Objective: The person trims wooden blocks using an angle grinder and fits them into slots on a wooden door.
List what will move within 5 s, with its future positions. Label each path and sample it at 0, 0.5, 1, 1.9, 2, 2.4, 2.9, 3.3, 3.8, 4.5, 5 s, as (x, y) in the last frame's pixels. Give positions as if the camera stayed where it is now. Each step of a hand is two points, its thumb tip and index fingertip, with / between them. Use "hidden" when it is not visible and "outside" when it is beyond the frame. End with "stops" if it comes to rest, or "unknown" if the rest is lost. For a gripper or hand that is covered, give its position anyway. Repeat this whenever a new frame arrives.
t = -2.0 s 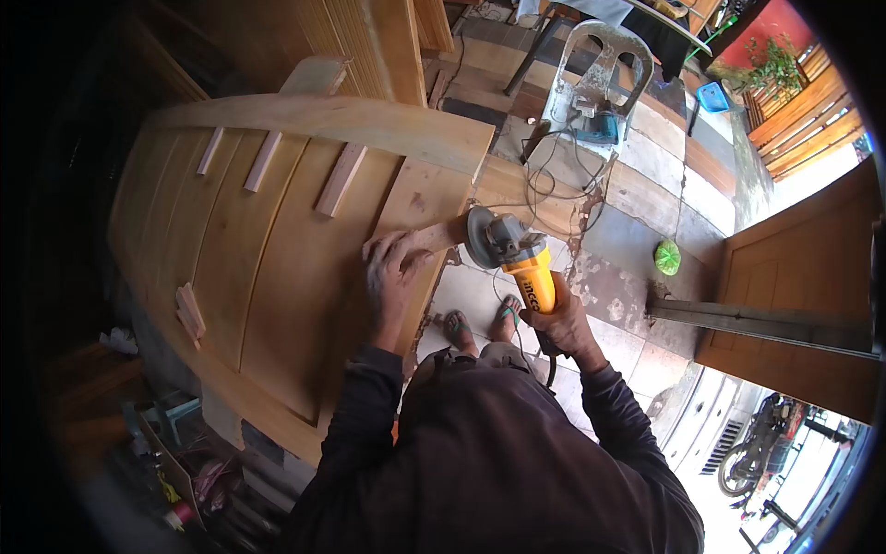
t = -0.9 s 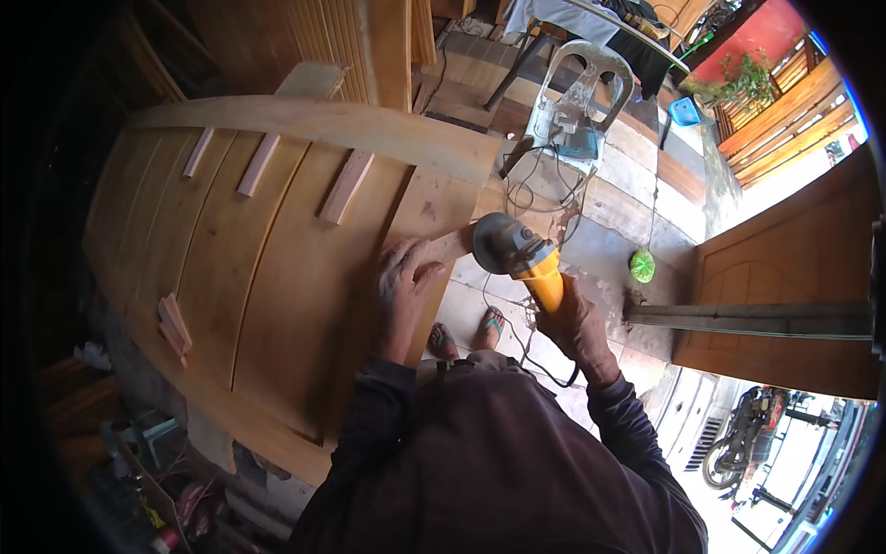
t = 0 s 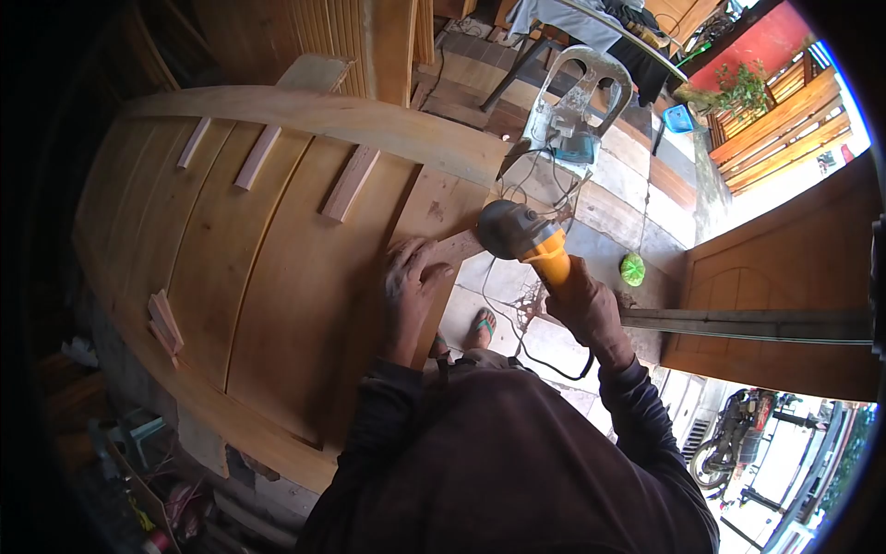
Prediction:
yellow angle grinder: (544, 253) (549, 250) (541, 257) (597, 277) (599, 277) (601, 273) (600, 268) (604, 277) (605, 279) (566, 292) (537, 297)
small wooden block: (446, 252) (449, 249) (445, 252) (447, 250) (441, 244) (429, 247) (422, 245) (419, 247) (416, 254) (467, 244) (466, 246)
left hand: (448, 270)/(433, 243) (438, 269)/(429, 240) (432, 271)/(429, 241) (436, 274)/(425, 243) (428, 271)/(415, 240) (423, 271)/(423, 252) (408, 248)/(428, 244) (430, 260)/(410, 263) (428, 263)/(397, 243) (458, 257)/(460, 229) (457, 257)/(455, 234)
right hand: (551, 297)/(564, 264) (551, 297)/(567, 266) (546, 305)/(559, 270) (584, 311)/(599, 292) (586, 311)/(599, 296) (589, 305)/(597, 290) (590, 300)/(598, 285) (593, 310)/(601, 293) (593, 310)/(599, 296) (560, 326)/(558, 304) (529, 332)/(524, 310)

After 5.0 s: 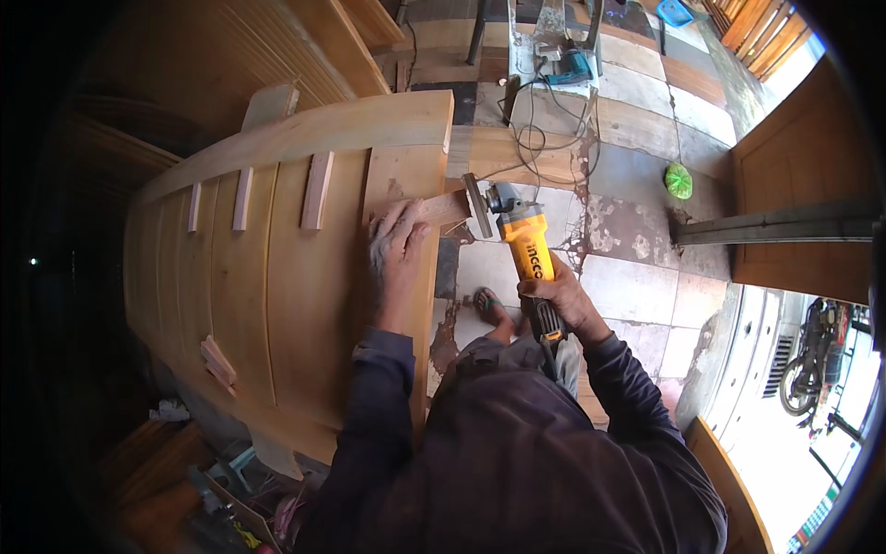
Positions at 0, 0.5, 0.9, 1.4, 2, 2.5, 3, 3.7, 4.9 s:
yellow angle grinder: (527, 244) (522, 249) (520, 252) (520, 238) (521, 244) (534, 246) (613, 262) (629, 264) (590, 240)
small wooden block: (432, 212) (429, 212) (424, 215) (426, 215) (424, 214) (429, 212) (298, 226) (250, 192) (244, 190)
left hand: (425, 227)/(417, 203) (428, 227)/(417, 202) (427, 227)/(414, 204) (428, 228)/(415, 206) (427, 226)/(415, 203) (428, 227)/(411, 200) (309, 243)/(287, 238) (254, 197)/(244, 205) (249, 188)/(242, 194)
right hand: (523, 287)/(519, 261) (514, 290)/(517, 268) (515, 294)/(515, 273) (514, 281)/(517, 260) (517, 286)/(518, 265) (529, 285)/(530, 268) (603, 291)/(605, 287) (617, 294)/(616, 295) (586, 267)/(588, 280)

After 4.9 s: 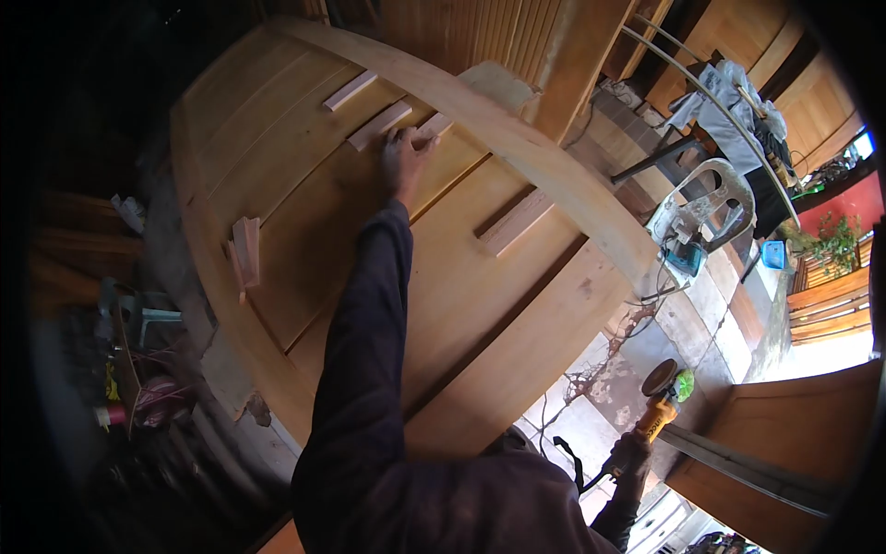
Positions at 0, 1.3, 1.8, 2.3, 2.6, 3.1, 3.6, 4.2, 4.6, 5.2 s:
yellow angle grinder: (655, 415) (653, 425) (656, 447) (652, 452) (653, 446) (662, 432) (667, 433) (677, 434) (676, 436) (649, 441)
small wooden block: (379, 125) (379, 125) (378, 123) (353, 138) (341, 173) (345, 163) (397, 269) (400, 278) (440, 276) (519, 322)
left hand: (434, 139)/(417, 133) (391, 168)/(391, 166) (370, 133)/(353, 127) (360, 149)/(342, 152) (339, 192)/(319, 194) (350, 180)/(332, 188) (419, 300)/(396, 288) (426, 333)/(426, 299) (490, 355)/(486, 329) (563, 373)/(558, 356)
right hand: (640, 431)/(633, 439) (638, 437)/(632, 442) (640, 455)/(639, 450) (636, 460)/(633, 457) (638, 453)/(633, 450) (648, 442)/(643, 438) (650, 446)/(647, 446) (663, 444)/(657, 441) (659, 450)/(655, 448) (625, 469)/(638, 445)

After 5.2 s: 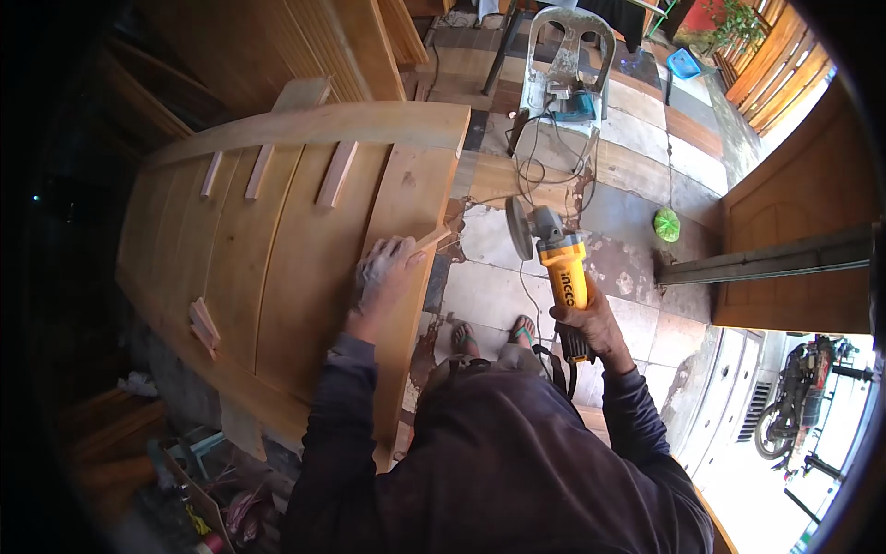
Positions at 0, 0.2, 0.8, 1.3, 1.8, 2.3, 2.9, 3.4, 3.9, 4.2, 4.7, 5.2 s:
yellow angle grinder: (563, 270) (531, 275) (524, 258) (520, 265) (518, 271) (516, 275) (509, 281) (513, 282) (513, 283) (514, 283) (515, 285) (547, 292)
small wooden block: (419, 248) (418, 246) (423, 247) (421, 250) (421, 252) (422, 255) (426, 251) (424, 250) (428, 251) (427, 250) (428, 255) (412, 271)
left hand: (421, 255)/(408, 244) (421, 255)/(408, 250) (421, 259)/(410, 256) (425, 258)/(411, 253) (424, 258)/(410, 253) (427, 263)/(413, 253) (424, 259)/(415, 250) (423, 259)/(412, 249) (425, 259)/(414, 251) (426, 258)/(415, 249) (420, 262)/(416, 248) (433, 287)/(420, 252)
right hand: (553, 312)/(559, 281) (524, 321)/(540, 281) (517, 306)/(539, 269) (512, 313)/(530, 276) (507, 316)/(519, 289) (511, 316)/(516, 292) (503, 319)/(504, 298) (507, 318)/(507, 298) (508, 319)/(507, 300) (510, 323)/(507, 298) (510, 322)/(511, 303) (540, 325)/(540, 307)

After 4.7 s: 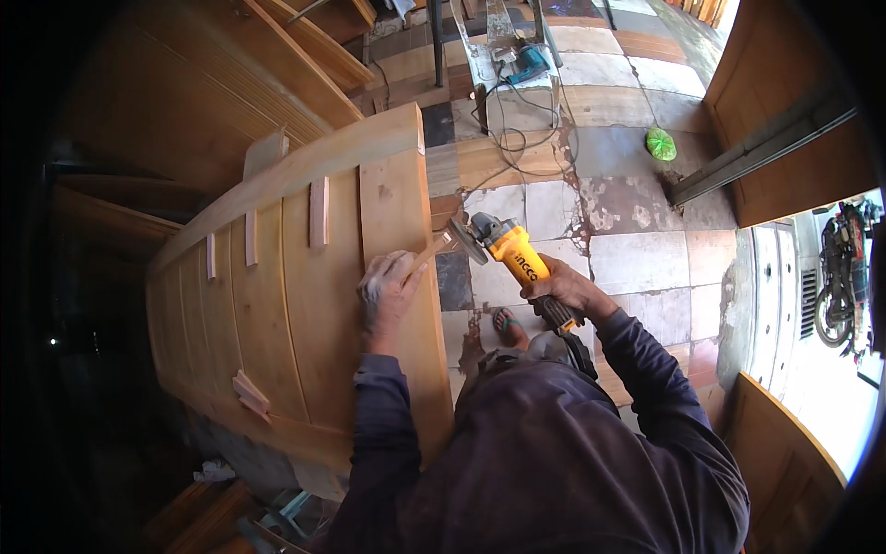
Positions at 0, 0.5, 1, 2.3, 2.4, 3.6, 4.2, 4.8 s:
yellow angle grinder: (518, 256) (552, 251) (573, 238) (504, 289) (503, 288) (505, 291) (504, 292) (519, 284)
small wooden block: (422, 258) (415, 276) (412, 283) (430, 267) stops
left hand: (418, 267)/(409, 255) (437, 286)/(411, 257) (435, 254)/(427, 261) (421, 281)/(408, 257) (420, 279)/(408, 257) (421, 279)/(410, 259) (421, 279)/(408, 259) (418, 278)/(404, 255)
right hand: (523, 294)/(521, 275) (556, 287)/(551, 268) (577, 273)/(574, 260) (501, 333)/(504, 309) (500, 330)/(502, 307) (502, 332)/(505, 311) (502, 331)/(504, 312) (514, 325)/(521, 297)

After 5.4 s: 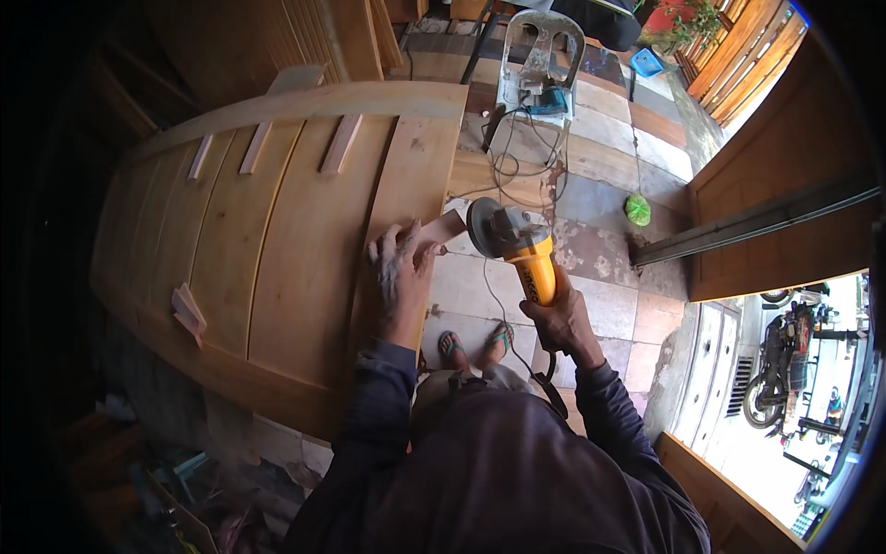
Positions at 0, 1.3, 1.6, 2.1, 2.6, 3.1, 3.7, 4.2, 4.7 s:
yellow angle grinder: (530, 263) (523, 253) (552, 249) (609, 259) (603, 215) (581, 190) (572, 179) (564, 174) (570, 177)
small wooden block: (429, 235) (430, 237) (426, 241) (309, 212) (209, 189) (215, 169) (215, 169) (215, 169) (202, 165)
small wooden block: (199, 157) (199, 157) (199, 157) (199, 157) (199, 157) (200, 158) (184, 196) (179, 191) (179, 191)
left hand: (435, 246)/(416, 222) (433, 248)/(417, 227) (437, 256)/(405, 224) (316, 226)/(298, 228) (212, 192)/(201, 202) (191, 161)/(181, 167) (180, 208)/(171, 206) (195, 200)/(187, 208) (201, 176)/(195, 174)
right hand: (525, 304)/(542, 274) (522, 295)/(529, 268) (548, 285)/(551, 267) (599, 285)/(603, 278) (594, 243)/(598, 245) (569, 208)/(573, 216) (560, 195)/(563, 203) (537, 139)/(540, 147) (551, 144)/(553, 152)

